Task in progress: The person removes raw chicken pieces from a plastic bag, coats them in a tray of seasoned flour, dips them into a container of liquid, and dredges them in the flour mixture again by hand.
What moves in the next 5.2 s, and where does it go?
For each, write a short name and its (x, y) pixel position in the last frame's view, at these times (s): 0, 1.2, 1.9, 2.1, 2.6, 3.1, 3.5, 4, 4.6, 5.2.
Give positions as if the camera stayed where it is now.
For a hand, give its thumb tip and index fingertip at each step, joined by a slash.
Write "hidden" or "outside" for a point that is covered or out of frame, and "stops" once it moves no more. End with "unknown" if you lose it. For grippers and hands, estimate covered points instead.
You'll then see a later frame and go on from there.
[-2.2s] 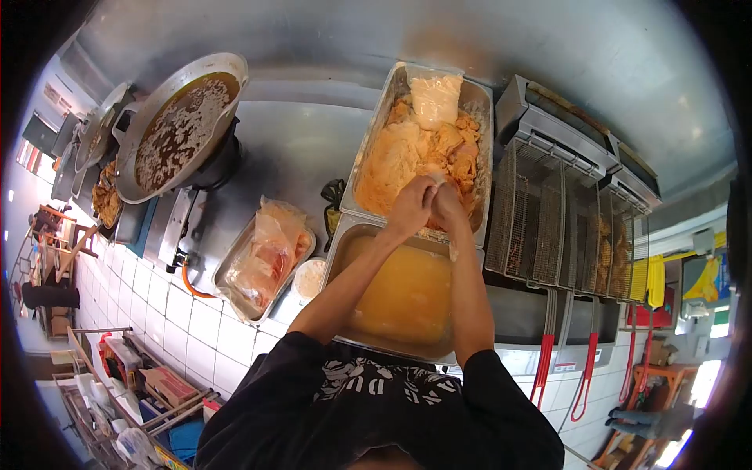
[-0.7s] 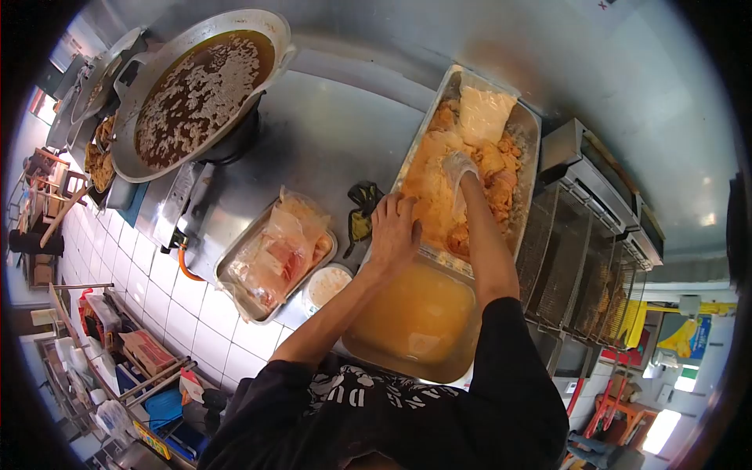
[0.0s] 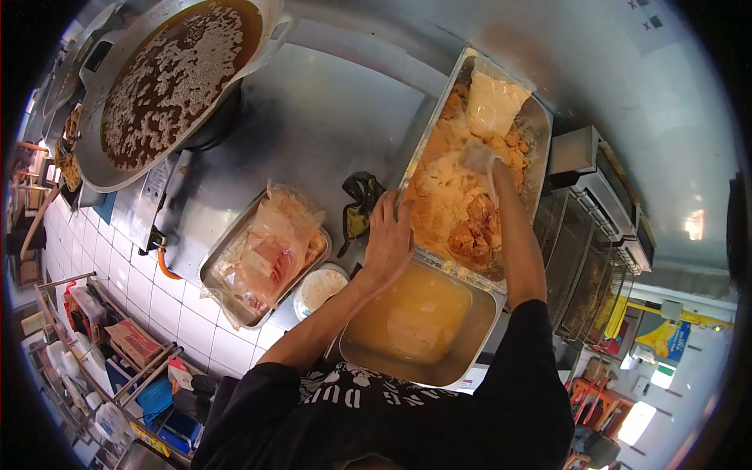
flour-coated chicken piece: hidden hidden (437, 176) (438, 174) (487, 182) (430, 313) (419, 308) (408, 304) (411, 299) (461, 296)
right hand: (463, 171)/(467, 164) (468, 173)/(473, 162) (433, 172)/(439, 168) (441, 167)/(448, 168) (501, 197)/(505, 200) (450, 323)/(447, 316) (418, 313)/(418, 305) (394, 322)/(398, 303) (415, 312)/(413, 296) (479, 306)/(482, 289)

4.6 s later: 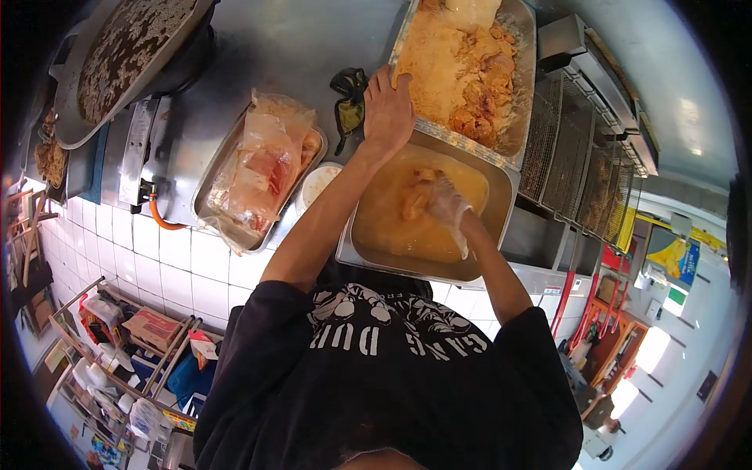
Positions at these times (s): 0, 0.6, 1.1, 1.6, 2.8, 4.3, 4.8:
flour-coated chicken piece: (419, 195) (473, 173) (465, 118) (465, 118) (465, 118) hidden hidden
heap of breaded chicken pieces: (485, 87) (485, 87) (485, 87) (485, 87) (476, 95) (444, 63) (446, 75)
right hand: (426, 204)/(422, 189) (495, 176)/(494, 160) (508, 116)/(509, 112) (410, 48)/(410, 43) (484, 26)/(485, 30) (439, 33)/(445, 27) (428, 69)/(426, 65)

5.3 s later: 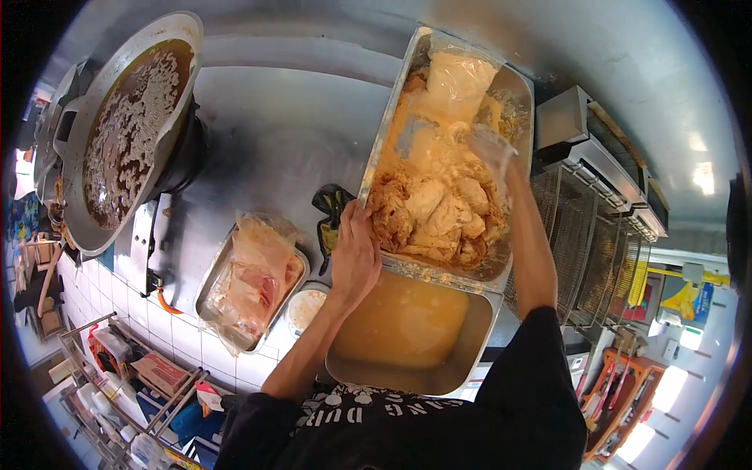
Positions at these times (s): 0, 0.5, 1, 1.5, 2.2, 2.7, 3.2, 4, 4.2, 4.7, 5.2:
heap of breaded chicken pieces: (435, 214) (435, 214) (428, 218) (420, 212) (443, 212) (435, 212) (446, 212) (433, 209) (433, 209) (435, 205) (444, 199)
right hand: (470, 143)/(466, 142) (403, 129)/(406, 125) (432, 169)/(428, 173) (411, 148)/(409, 158) (472, 139)/(455, 151) (438, 162)/(453, 168) (465, 168)/(462, 168) (476, 159)/(465, 140) (493, 236)/(483, 224) (420, 254)/(415, 248) (397, 217)/(401, 222)

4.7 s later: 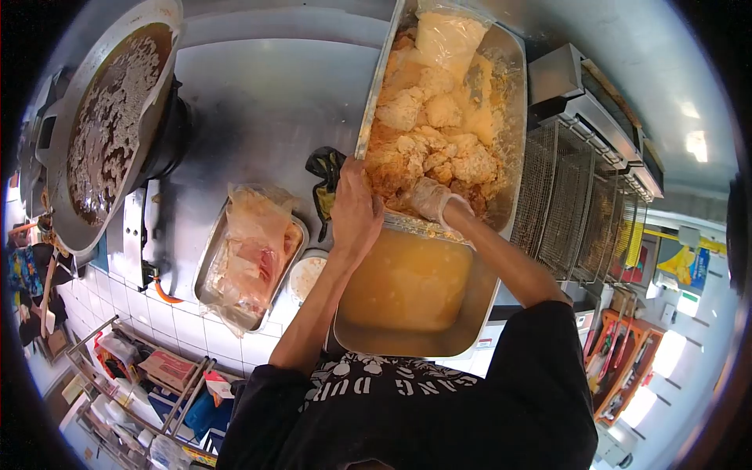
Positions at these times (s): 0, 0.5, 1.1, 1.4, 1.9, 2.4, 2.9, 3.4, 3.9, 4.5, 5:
heap of breaded chicken pieces: (435, 159) (443, 153) (438, 135) (447, 145) (450, 150) (433, 151) (432, 149) (444, 146) (441, 143) (430, 169) (432, 163)
right hand: (421, 211)/(416, 205) (394, 175)/(399, 180) (420, 189)/(419, 172) (403, 202)/(397, 194) (487, 220)/(482, 204) (422, 148)/(396, 150) (436, 156)/(424, 167) (408, 200)/(406, 196) (471, 137)/(477, 145) (451, 136)/(445, 138) (434, 140)/(434, 135)

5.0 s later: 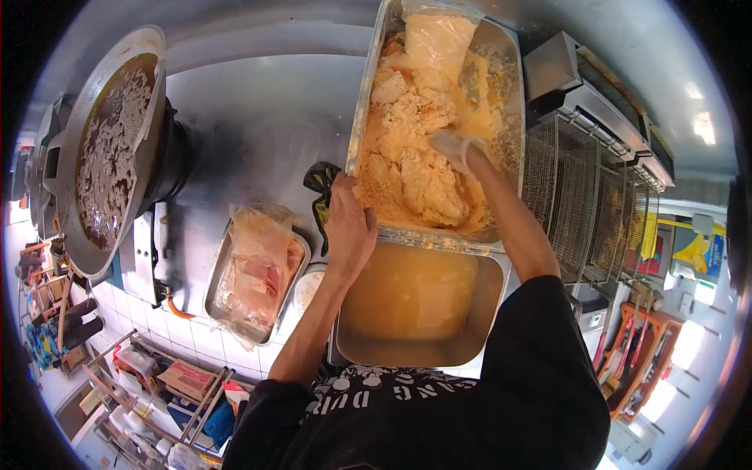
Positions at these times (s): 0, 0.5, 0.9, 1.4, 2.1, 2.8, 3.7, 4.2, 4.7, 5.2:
heap of breaded chicken pieces: (423, 174) (436, 181) (425, 179) (417, 169) (413, 155) (419, 171) (436, 168) (424, 167) (432, 180) (423, 177)
right hand: (430, 147)/(430, 141) (436, 147)/(441, 147) (455, 149)/(460, 158) (470, 117)/(478, 118) (405, 131)/(405, 137) (458, 102)/(457, 104) (467, 104)/(468, 112) (422, 121)/(428, 113) (432, 139)/(432, 145) (435, 150)/(439, 144)

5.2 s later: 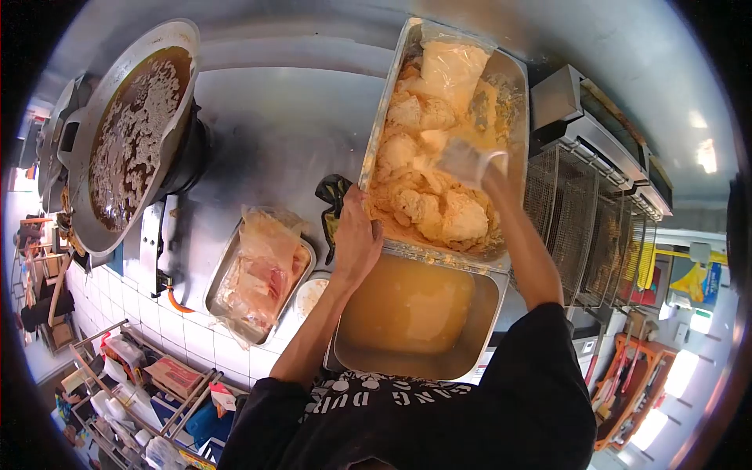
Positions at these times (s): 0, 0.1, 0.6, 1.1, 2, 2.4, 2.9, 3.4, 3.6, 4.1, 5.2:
heap of breaded chicken pieces: (429, 197) (425, 200) (432, 198) (432, 193) (437, 192) (428, 202) (424, 205) (449, 195) (440, 195) (441, 179) (423, 187)
right hand: (443, 172)/(447, 167) (417, 177)/(426, 179) (480, 143)/(485, 150) (427, 195)/(441, 191) (464, 174)/(472, 170) (409, 174)/(414, 170) (392, 192)/(394, 176) (477, 164)/(482, 155) (425, 192)/(438, 192) (417, 222)/(423, 220) (401, 154)/(407, 154)

